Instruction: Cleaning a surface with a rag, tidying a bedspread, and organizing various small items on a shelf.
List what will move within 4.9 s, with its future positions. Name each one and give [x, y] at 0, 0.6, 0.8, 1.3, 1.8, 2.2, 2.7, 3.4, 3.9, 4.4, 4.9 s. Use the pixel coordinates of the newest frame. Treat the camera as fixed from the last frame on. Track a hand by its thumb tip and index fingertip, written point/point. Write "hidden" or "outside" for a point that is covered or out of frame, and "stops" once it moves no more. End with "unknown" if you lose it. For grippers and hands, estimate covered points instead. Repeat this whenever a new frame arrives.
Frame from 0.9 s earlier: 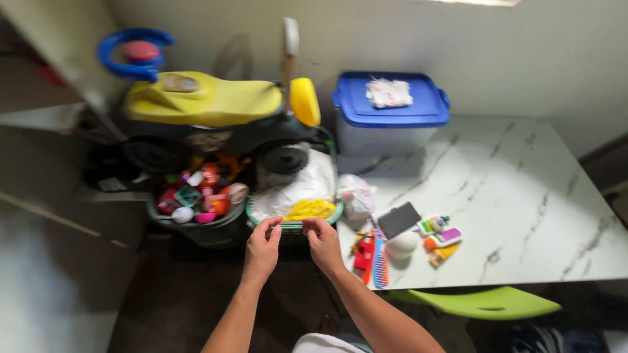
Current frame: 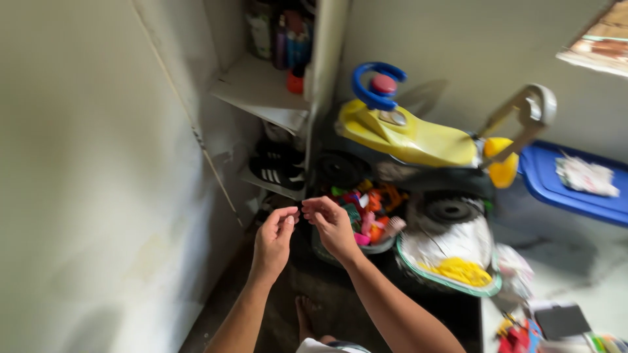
left hand: [292, 217]/[297, 209] [256, 137]/[261, 132] [260, 109]/[265, 103] [270, 45]/[276, 42] [273, 41]/[279, 37] [274, 42]/[280, 39] [291, 45]/[294, 28] [290, 48]/[292, 25] [289, 48]/[293, 23] [290, 50]/[294, 23] [291, 53]/[294, 25]
right hand: [313, 208]/[304, 201] [269, 123]/[264, 118] [269, 102]/[263, 91] [279, 7]/outside [286, 5]/outside [305, 1]/outside [297, 3]/outside [294, 13]/[310, 10] [308, 17]/[308, 2] [308, 10]/outside [308, 10]/[312, 2]

